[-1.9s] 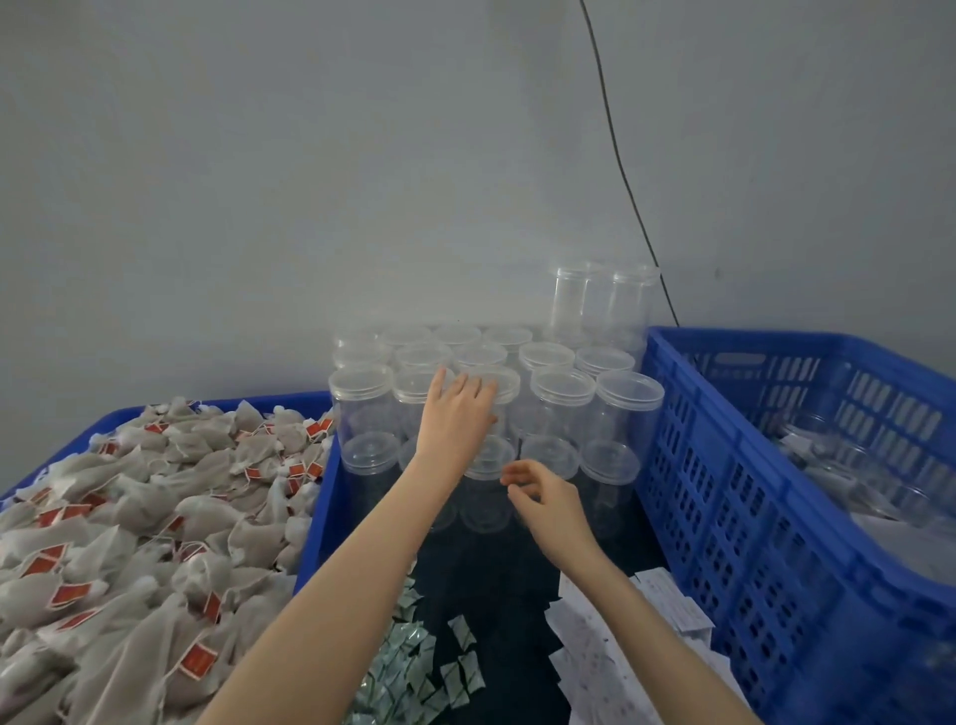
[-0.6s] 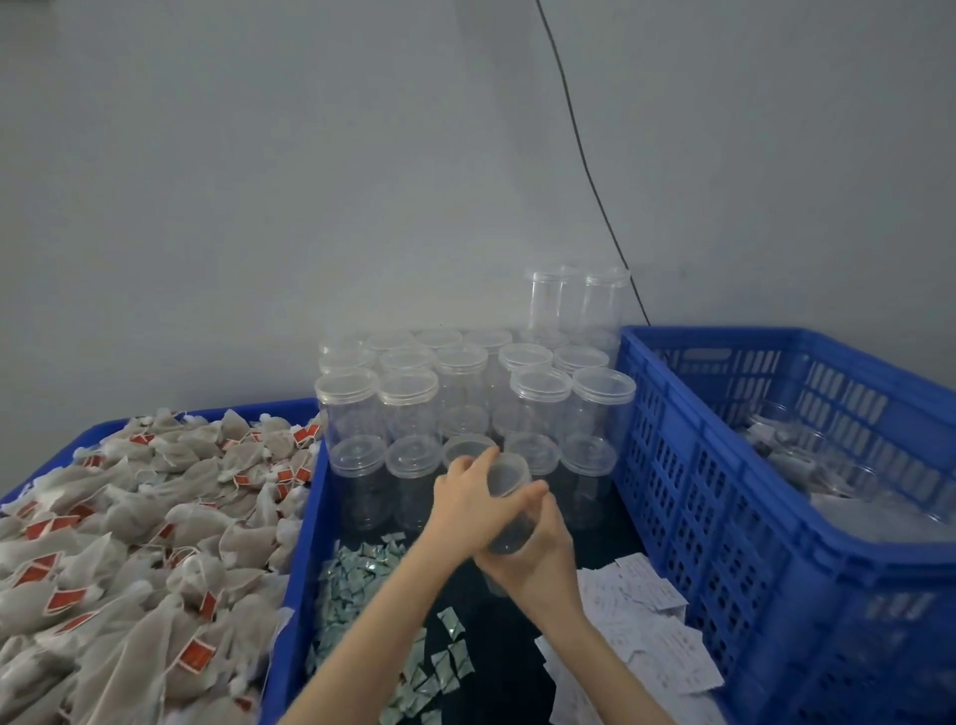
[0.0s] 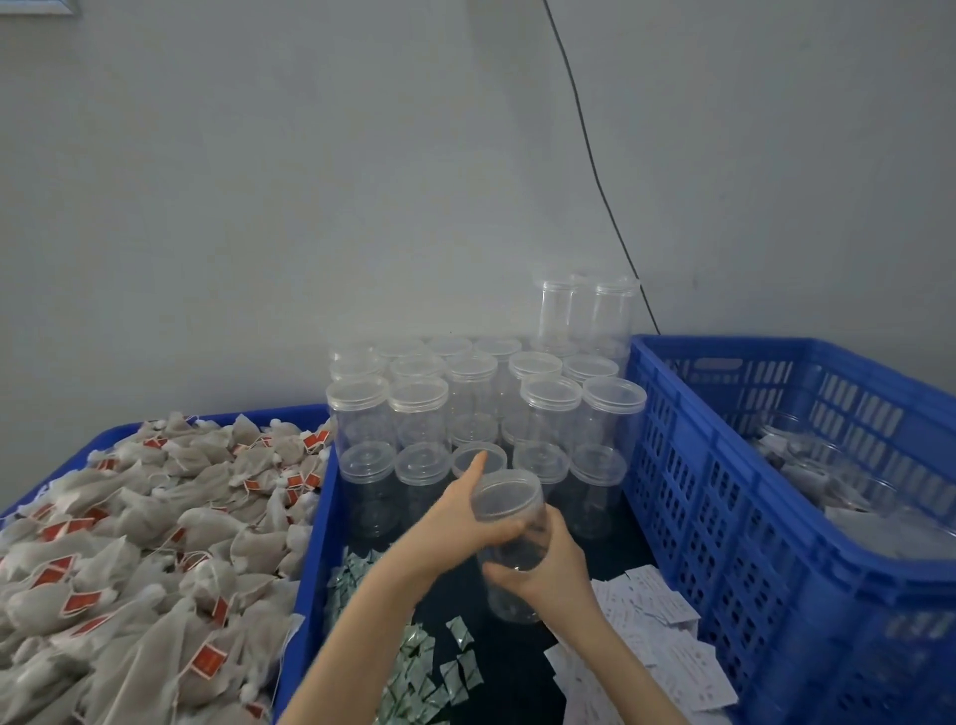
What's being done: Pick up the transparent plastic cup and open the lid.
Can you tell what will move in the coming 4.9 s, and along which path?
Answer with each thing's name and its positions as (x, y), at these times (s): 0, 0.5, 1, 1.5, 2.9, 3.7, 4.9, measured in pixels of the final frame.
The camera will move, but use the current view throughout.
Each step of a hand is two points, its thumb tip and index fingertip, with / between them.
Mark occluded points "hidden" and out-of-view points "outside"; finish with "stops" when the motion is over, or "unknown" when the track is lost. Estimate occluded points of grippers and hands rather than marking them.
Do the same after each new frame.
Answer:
transparent plastic cup: (512, 555) (508, 557) (508, 557) (507, 578) (505, 568) (514, 565) (511, 554)
round clear plastic lid: (506, 495) (498, 498) (497, 498) (498, 517) (483, 531) (489, 529) (488, 524)
left hand: (524, 523)/(486, 451) (532, 514)/(475, 454) (533, 505)/(471, 456) (536, 536)/(509, 477) (521, 505)/(453, 495) (535, 504)/(491, 468) (513, 487)/(467, 479)
right hand: (477, 571)/(514, 512) (473, 575)/(510, 518) (466, 579)/(508, 517) (475, 603)/(505, 536) (470, 603)/(521, 524) (480, 604)/(534, 525) (482, 580)/(534, 512)

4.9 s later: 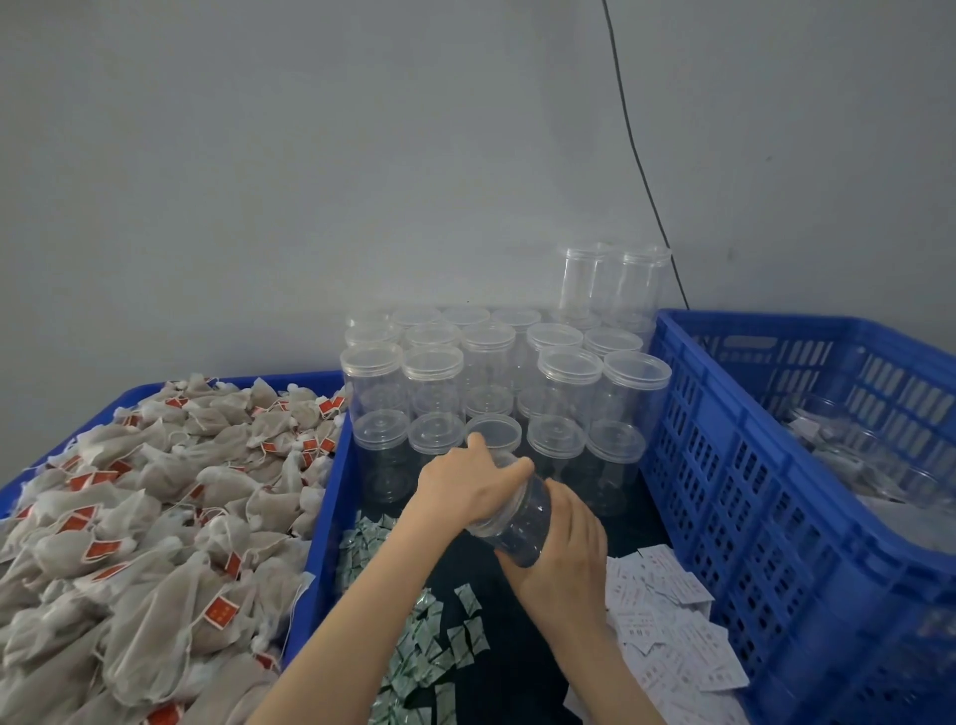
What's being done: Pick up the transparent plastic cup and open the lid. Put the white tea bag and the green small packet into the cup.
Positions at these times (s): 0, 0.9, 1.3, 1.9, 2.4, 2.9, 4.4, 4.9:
transparent plastic cup: (521, 526) (548, 534) (559, 532) (466, 530) (378, 553) (360, 552) (374, 565) (387, 570)
round clear plastic lid: (499, 495) (482, 507) (495, 548) (489, 550) stops
white tea bag: hidden hidden hidden hidden hidden (321, 420) (382, 582) hidden
white tea bag: hidden hidden hidden hidden hidden hidden (321, 440) (391, 572)
left hand: (527, 459)/(480, 449) (480, 482)/(485, 498) (465, 532)/(460, 521) (381, 439)/(374, 449) (305, 501)/(302, 501) (301, 404)/(297, 392) (311, 415)/(316, 419) (388, 523)/(403, 518)
right hand: (492, 551)/(547, 485) (516, 558)/(567, 498) (524, 556)/(569, 501) (434, 559)/(471, 489) (340, 593)/(385, 510) (329, 595)/(365, 519) (333, 617)/(386, 525) (349, 619)/(390, 528)

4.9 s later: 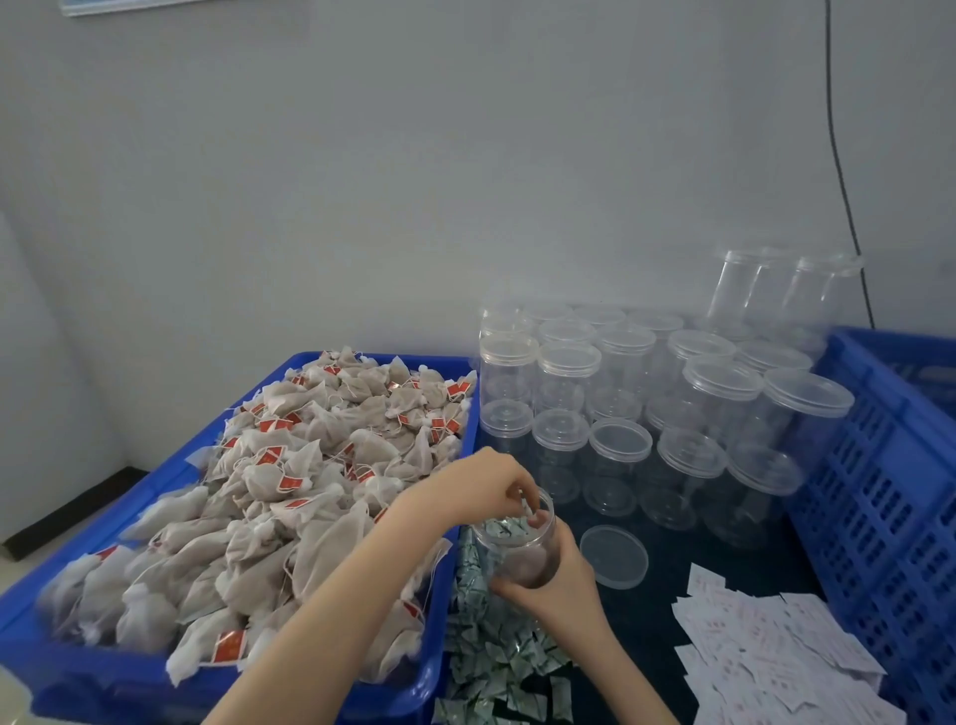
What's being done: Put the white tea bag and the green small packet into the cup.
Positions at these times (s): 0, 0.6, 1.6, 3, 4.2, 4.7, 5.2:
transparent plastic cup: (520, 553) (519, 551) (522, 541) (522, 560) (539, 547) (576, 562) (601, 579)
white tea bag: hidden hidden hidden hidden (543, 520) (583, 552) (603, 567)
left hand: (522, 508)/(535, 507) (441, 504)/(438, 500) (523, 499)/(530, 495) (516, 529)/(544, 522) (555, 483)/(560, 474) (570, 538)/(589, 537) (610, 554)/(629, 543)
right hand: (485, 591)/(522, 513) (490, 603)/(525, 522) (485, 582)/(520, 510) (480, 599)/(521, 516) (499, 589)/(538, 517) (530, 599)/(570, 522) (555, 606)/(599, 534)

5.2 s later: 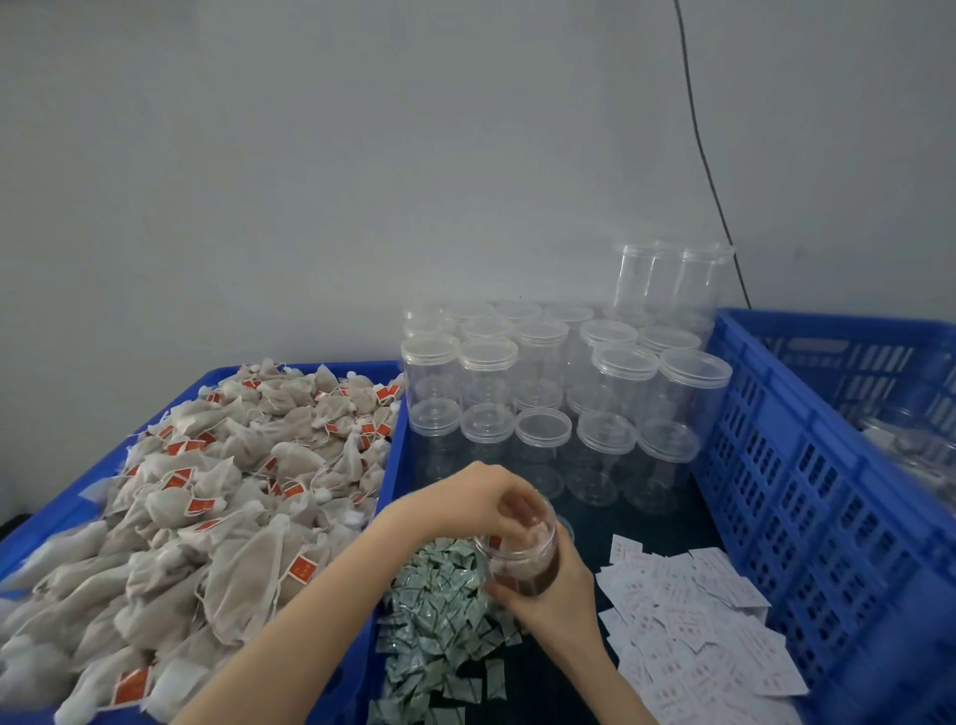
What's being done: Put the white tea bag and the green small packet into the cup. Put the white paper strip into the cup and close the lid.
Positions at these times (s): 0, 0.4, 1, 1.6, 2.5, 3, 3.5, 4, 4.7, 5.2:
transparent plastic cup: (521, 559) (540, 550) (561, 547) (570, 544) (683, 528) (724, 523) (717, 526) (706, 522) (674, 521) (668, 509)
white tea bag: (521, 547) (545, 544) (567, 541) (577, 539) (689, 523) (728, 521) (723, 526) (710, 521) (678, 517) (671, 507)
white paper slip: hidden hidden hidden hidden hidden hidden hidden (627, 459) (661, 479) (646, 502)
left hand: (527, 534)/(545, 521) (493, 484)/(507, 484) (456, 545)/(461, 538) (538, 441)/(544, 433) (608, 473)/(619, 465) (667, 584)/(663, 592) (679, 587)/(686, 594) (617, 449)/(626, 447) (667, 478)/(678, 456) (662, 467)/(659, 479)
right hand: (479, 591)/(519, 517) (500, 592)/(544, 527) (525, 585)/(572, 519) (533, 580)/(578, 519) (636, 547)/(693, 503) (676, 544)/(735, 501) (677, 552)/(730, 510) (662, 548)/(718, 499) (634, 548)/(683, 489) (626, 538)/(669, 480)

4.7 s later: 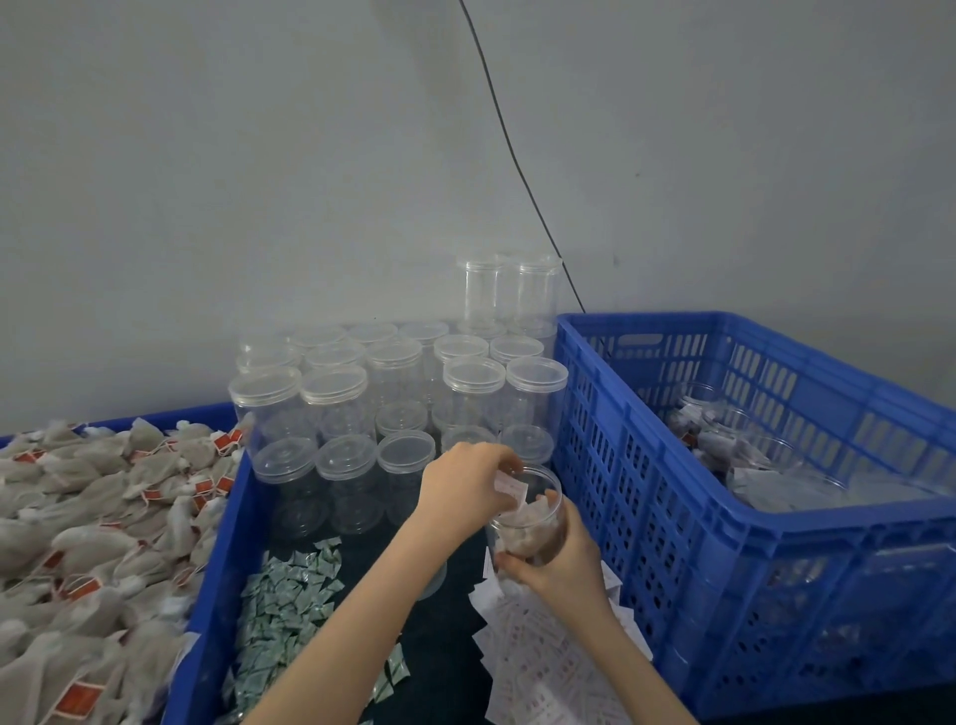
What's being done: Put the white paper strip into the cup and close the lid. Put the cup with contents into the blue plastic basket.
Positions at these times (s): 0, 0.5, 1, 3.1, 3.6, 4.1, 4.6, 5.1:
transparent plastic cup: (526, 528) (517, 518) (510, 491) hidden hidden hidden hidden hidden
white tea bag: (529, 523) (520, 515) (521, 474) hidden hidden hidden hidden hidden
white paper slip: (509, 489) (498, 515) hidden hidden hidden hidden hidden hidden
transparent plastic cup: (471, 416) (471, 416) (471, 416) (471, 416) (471, 416) (470, 412) (456, 404) (429, 500)
round clear plastic lid: (474, 374) (474, 374) (474, 374) (474, 374) (474, 374) (473, 375) (441, 356) (417, 426)
left hand: (513, 488)/(522, 463) (508, 478)/(509, 489) (522, 510)/(502, 422) (566, 409)/(584, 400) (498, 397)/(475, 353) (486, 413)/(439, 379) (442, 395)/(435, 385) (424, 453)/(438, 401)
right hand: (491, 564)/(533, 494) (481, 556)/(517, 488) (483, 511)/(510, 458) (666, 514)/(661, 519) (660, 451)/(652, 422) (470, 406)/(476, 371) (429, 411)/(468, 364) (406, 509)/(398, 454)

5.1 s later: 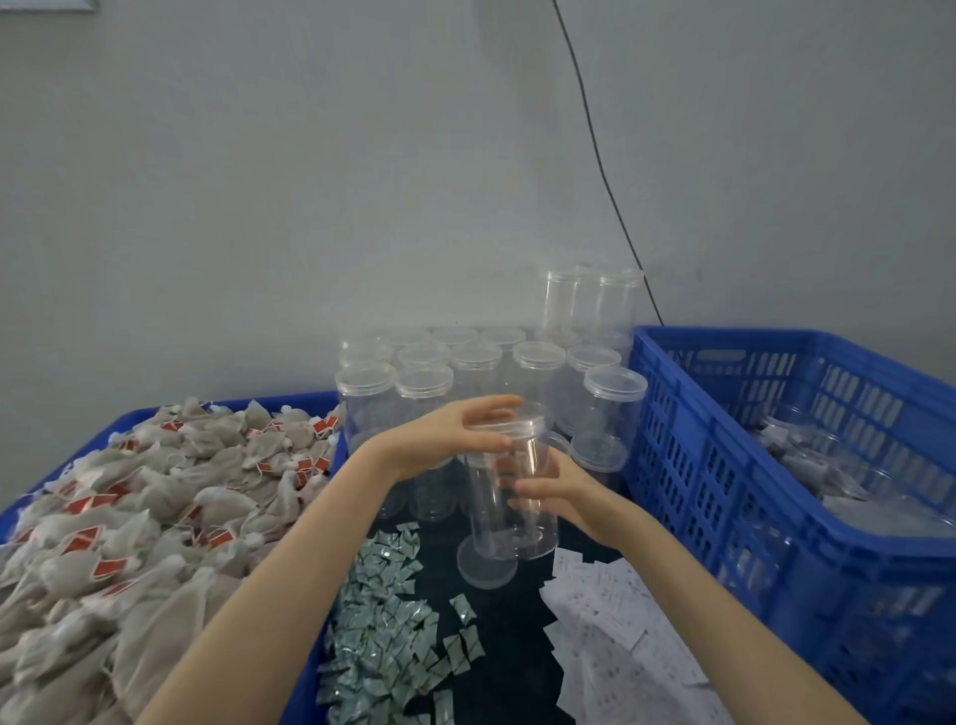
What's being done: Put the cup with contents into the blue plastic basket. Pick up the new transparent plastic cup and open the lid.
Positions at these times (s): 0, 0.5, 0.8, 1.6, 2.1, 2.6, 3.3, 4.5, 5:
transparent plastic cup: (512, 493) (492, 497) (513, 508) (514, 540) (504, 538) (516, 551) (523, 550) (501, 546) (408, 580)
round clear plastic lid: (506, 423) (502, 433) (512, 446) (516, 475) (496, 475) (510, 488) (481, 449) hidden (477, 552)
left hand: (518, 447)/(528, 402) (529, 457)/(512, 373) (552, 459)/(484, 406) (523, 495)/(487, 421) (536, 481)/(473, 436) (536, 522)/(495, 444) (508, 457)/(468, 435) (467, 496)/(461, 476) (299, 561)/(295, 547)
right hand: (501, 496)/(488, 447) (462, 499)/(494, 436) (502, 491)/(521, 458) (479, 550)/(521, 483) (464, 540)/(505, 495) (479, 567)/(515, 493) (483, 562)/(534, 497) (464, 561)/(510, 498) (372, 627)/(411, 536)

